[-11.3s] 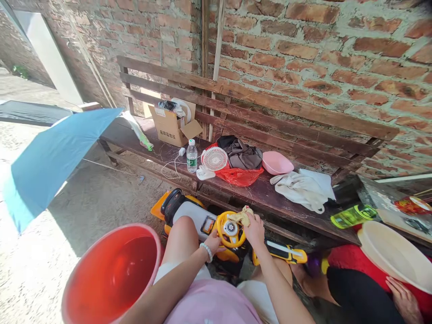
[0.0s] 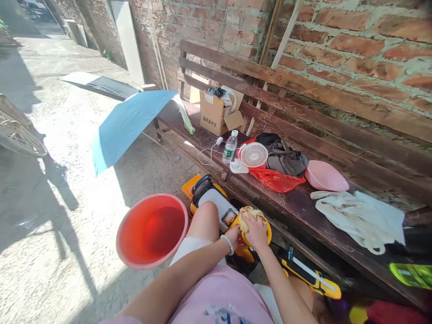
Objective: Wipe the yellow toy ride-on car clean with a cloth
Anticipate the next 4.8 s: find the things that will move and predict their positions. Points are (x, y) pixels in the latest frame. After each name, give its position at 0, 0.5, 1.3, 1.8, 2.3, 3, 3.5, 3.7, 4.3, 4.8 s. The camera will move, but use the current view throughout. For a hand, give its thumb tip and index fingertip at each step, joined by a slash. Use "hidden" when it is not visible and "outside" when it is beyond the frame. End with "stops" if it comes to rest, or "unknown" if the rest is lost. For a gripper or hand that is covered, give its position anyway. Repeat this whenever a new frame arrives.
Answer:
pale yellow patterned cloth: (248, 217) (257, 250) (255, 213) (262, 242) (252, 229) (254, 241) (256, 221) (253, 225) (263, 240) (252, 217)
right hand: (248, 231)/(242, 219) (263, 269)/(250, 259) (254, 220)/(256, 208) (256, 241)/(271, 239) (247, 239)/(252, 222) (254, 245)/(254, 235) (253, 234)/(256, 221) (253, 233)/(251, 225) (262, 245)/(260, 235) (253, 225)/(252, 219)

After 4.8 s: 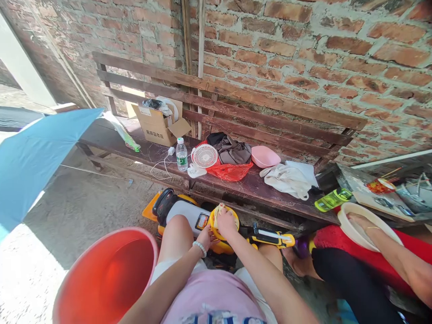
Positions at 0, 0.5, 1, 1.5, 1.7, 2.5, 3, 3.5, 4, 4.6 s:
pale yellow patterned cloth: (219, 214) (229, 238) (222, 218) (227, 235) (221, 238) (254, 228) (265, 230) (272, 233) (280, 237) (277, 249)
left hand: (212, 225)/(216, 224) (214, 225)/(215, 224) (216, 229)/(215, 224) (215, 229)/(214, 222) (215, 229)/(215, 222) (216, 227)/(215, 224) (217, 224)/(214, 223) (219, 234)/(222, 219) (213, 242)/(227, 226) (214, 243)/(228, 226)
right hand: (222, 221)/(220, 215) (233, 244)/(227, 240) (225, 223)/(219, 215) (231, 245)/(227, 233) (225, 250)/(221, 240) (257, 228)/(255, 218) (268, 234)/(269, 228) unknown

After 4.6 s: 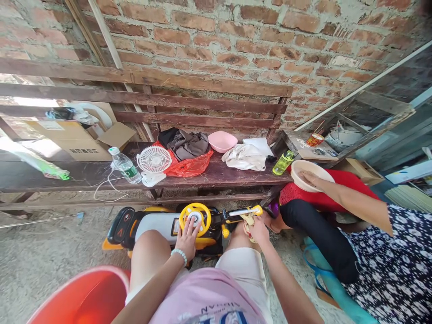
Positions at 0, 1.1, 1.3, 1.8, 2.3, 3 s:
pale yellow patterned cloth: (248, 224) (236, 215) (230, 215) (221, 223) (225, 211) (214, 233)
left hand: (190, 245)/(200, 222) (198, 251)/(200, 223) (198, 251)/(201, 223) (199, 253)/(201, 223) (196, 251)/(201, 223) (195, 249)/(201, 222)
right hand: (252, 223)/(250, 219) (234, 211)/(236, 215) (224, 211)/(227, 215) (223, 220)/(219, 218) (222, 205)/(222, 207) (215, 233)/(210, 230)

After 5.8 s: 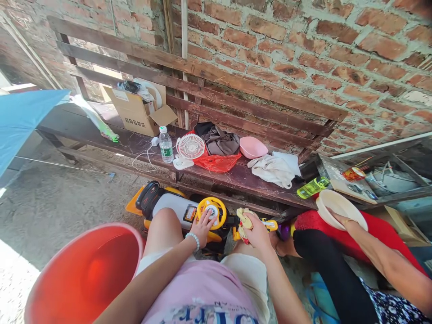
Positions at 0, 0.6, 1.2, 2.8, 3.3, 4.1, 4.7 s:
pale yellow patterned cloth: (244, 222) (234, 237) (251, 226) (259, 236) (250, 230) (252, 228) (259, 227)
right hand: (244, 225)/(238, 213) (232, 233)/(229, 231) (253, 224)/(251, 217) (262, 229)/(262, 225) (251, 237)/(247, 223) (248, 234)/(246, 225) (257, 221)/(256, 220)

